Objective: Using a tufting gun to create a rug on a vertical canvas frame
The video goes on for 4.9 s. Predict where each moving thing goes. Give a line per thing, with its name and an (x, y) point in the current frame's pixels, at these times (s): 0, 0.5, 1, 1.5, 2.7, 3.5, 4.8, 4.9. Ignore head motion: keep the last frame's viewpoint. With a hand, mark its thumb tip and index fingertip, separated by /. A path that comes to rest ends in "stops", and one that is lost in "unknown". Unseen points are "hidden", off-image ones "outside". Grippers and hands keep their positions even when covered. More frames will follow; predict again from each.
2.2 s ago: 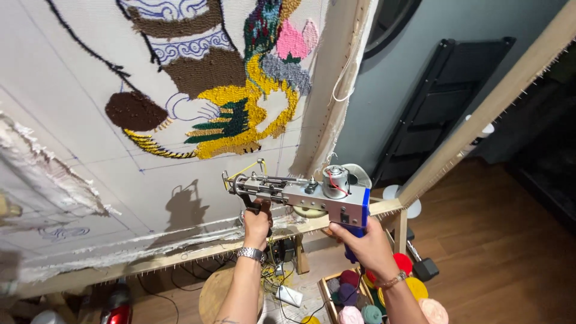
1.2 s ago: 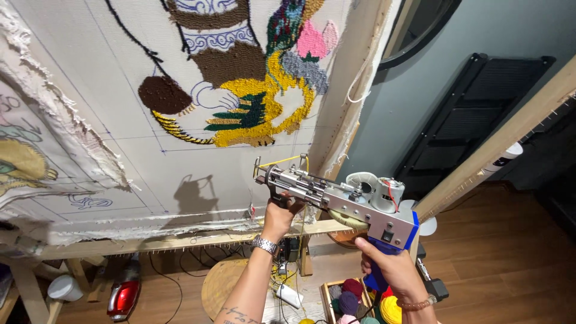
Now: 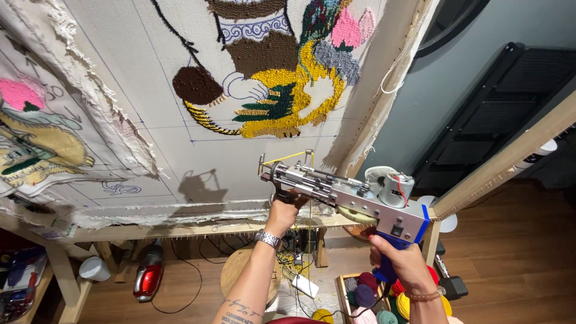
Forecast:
silver and blue tufting gun: (358, 200) (284, 183) (254, 180) (259, 176) (303, 186) (322, 200) (339, 204) (339, 207)
left hand: (299, 197)/(298, 195) (231, 200)/(236, 206) (205, 197)/(208, 205) (215, 185)/(218, 196) (268, 184)/(261, 188) (281, 204)/(274, 201) (287, 208)/(285, 207) (290, 213)/(285, 208)
right hand: (371, 239)/(381, 252) (317, 143)/(315, 146) (286, 129)/(285, 138) (286, 147)/(291, 170) (307, 214)/(316, 216) (335, 235)/(342, 249) (357, 239)/(358, 241) (358, 243)/(360, 246)

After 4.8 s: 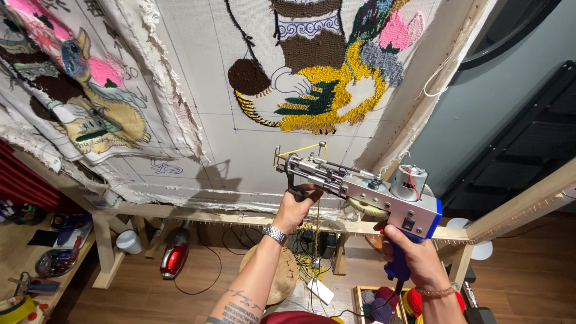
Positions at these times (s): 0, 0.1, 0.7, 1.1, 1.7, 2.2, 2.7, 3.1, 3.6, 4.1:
silver and blue tufting gun: (371, 194) (371, 197) (360, 224) (352, 225) (322, 190) (317, 170) (317, 166) (326, 156) (330, 163) (345, 165)
left hand: (320, 194)/(318, 194) (322, 198)/(318, 194) (314, 228)/(309, 226) (308, 229)/(303, 225) (285, 196)/(284, 193) (283, 177)/(285, 173) (286, 164)/(283, 163) (296, 150)/(291, 137) (310, 156)/(312, 155) (325, 158)/(326, 156)
right hand: (386, 228)/(387, 232) (387, 232)/(388, 236) (377, 262)/(381, 270) (367, 263)/(374, 272) (332, 221)/(337, 231) (321, 201)/(325, 214) (318, 196)/(321, 199) (325, 194)/(330, 196) (339, 201)/(353, 195) (360, 196)/(364, 195)

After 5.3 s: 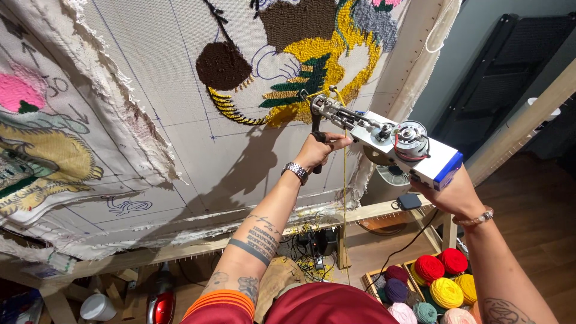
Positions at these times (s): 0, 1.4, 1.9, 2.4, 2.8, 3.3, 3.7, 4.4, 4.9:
silver and blue tufting gun: (383, 141) (353, 125) (343, 135) (339, 129) (333, 131) (336, 129) (354, 139) (390, 139) (377, 133)
left hand: (350, 142)/(348, 140) (328, 130)/(325, 127) (303, 123)/(291, 127) (298, 114)/(290, 130) (289, 116)/(277, 125) (287, 110)/(277, 122) (311, 139)/(319, 125) (347, 145)/(353, 143) (340, 141)/(341, 144)
right hand: (408, 179)/(412, 146) (384, 165)/(389, 152) (374, 165)/(369, 138) (365, 165)/(365, 139) (363, 167)/(360, 139) (359, 167)/(364, 135) (388, 164)/(385, 144) (418, 181)/(430, 148) (405, 172)/(409, 141)

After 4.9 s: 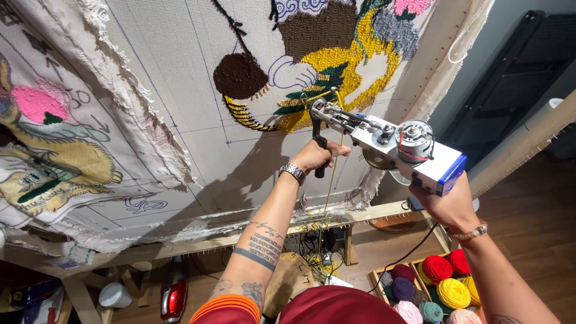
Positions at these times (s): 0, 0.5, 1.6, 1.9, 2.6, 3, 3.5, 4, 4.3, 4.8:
silver and blue tufting gun: (385, 144) (374, 139) (341, 136) (338, 137) (337, 135) (339, 137) (347, 143) (334, 138) (332, 141) (329, 145)
left hand: (348, 150)/(349, 152) (346, 142)/(345, 140) (304, 126)/(302, 134) (299, 130)/(293, 129) (295, 128)/(291, 132) (294, 124)/(287, 132) (295, 131)/(299, 135) (287, 129)/(283, 132) (288, 127)/(282, 133) (286, 124)/(283, 132)
right hand: (412, 186)/(417, 155) (395, 177)/(404, 154) (378, 171)/(373, 144) (373, 171)/(370, 142) (369, 170)/(365, 139) (371, 171)/(367, 147) (371, 186)/(377, 149) (363, 172)/(366, 148) (358, 174)/(360, 147) (344, 187)/(358, 155)

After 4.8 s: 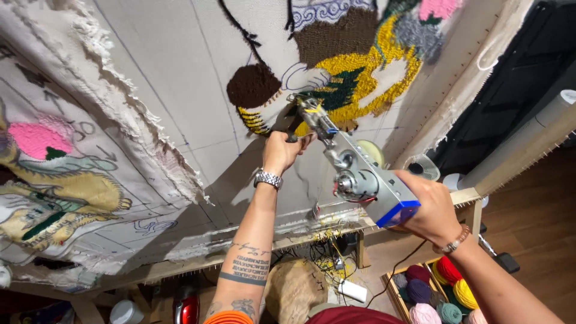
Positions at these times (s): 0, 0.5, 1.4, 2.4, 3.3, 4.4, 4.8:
silver and blue tufting gun: (355, 164) (352, 158) (350, 158) (415, 189) (477, 205) (473, 194) (464, 191)
left hand: (304, 141)/(302, 150) (300, 139)/(296, 149) (302, 138)/(290, 151) (365, 172)/(372, 178) (319, 122)/(320, 131) (325, 135)/(323, 133) (317, 124)/(308, 118)
right hand: (376, 211)/(387, 173) (378, 205)/(386, 194) (353, 219)/(362, 207) (427, 251)/(431, 233) (480, 272)/(489, 264) (481, 258)/(485, 245) (475, 259)/(481, 253)

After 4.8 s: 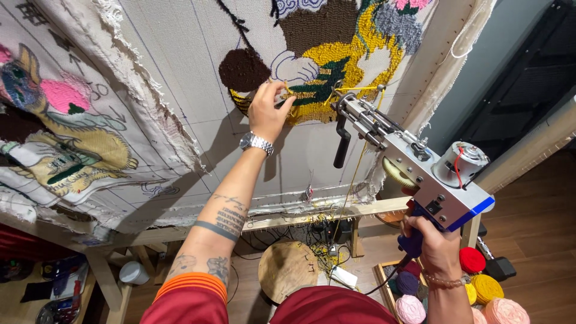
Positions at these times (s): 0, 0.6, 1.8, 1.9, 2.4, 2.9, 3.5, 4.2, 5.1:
silver and blue tufting gun: (409, 160) (405, 160) (393, 164) (394, 164) (388, 159) (375, 153) (371, 149) (363, 143) (345, 134)
left hand: (294, 98)/(286, 91) (279, 87)/(281, 83) (291, 97)/(290, 99) (289, 93)/(289, 96) (307, 122)/(312, 124) (339, 143)/(333, 153) (337, 143)/(337, 143) (337, 145)/(337, 143) (325, 134)/(324, 128)
right hand: (410, 217)/(416, 213) (406, 217)/(412, 204) (398, 220)/(405, 218) (398, 220)/(403, 218) (397, 215)/(399, 203) (388, 206)/(387, 205) (382, 202)/(381, 201) (374, 195)/(371, 190) (359, 181)/(359, 166)

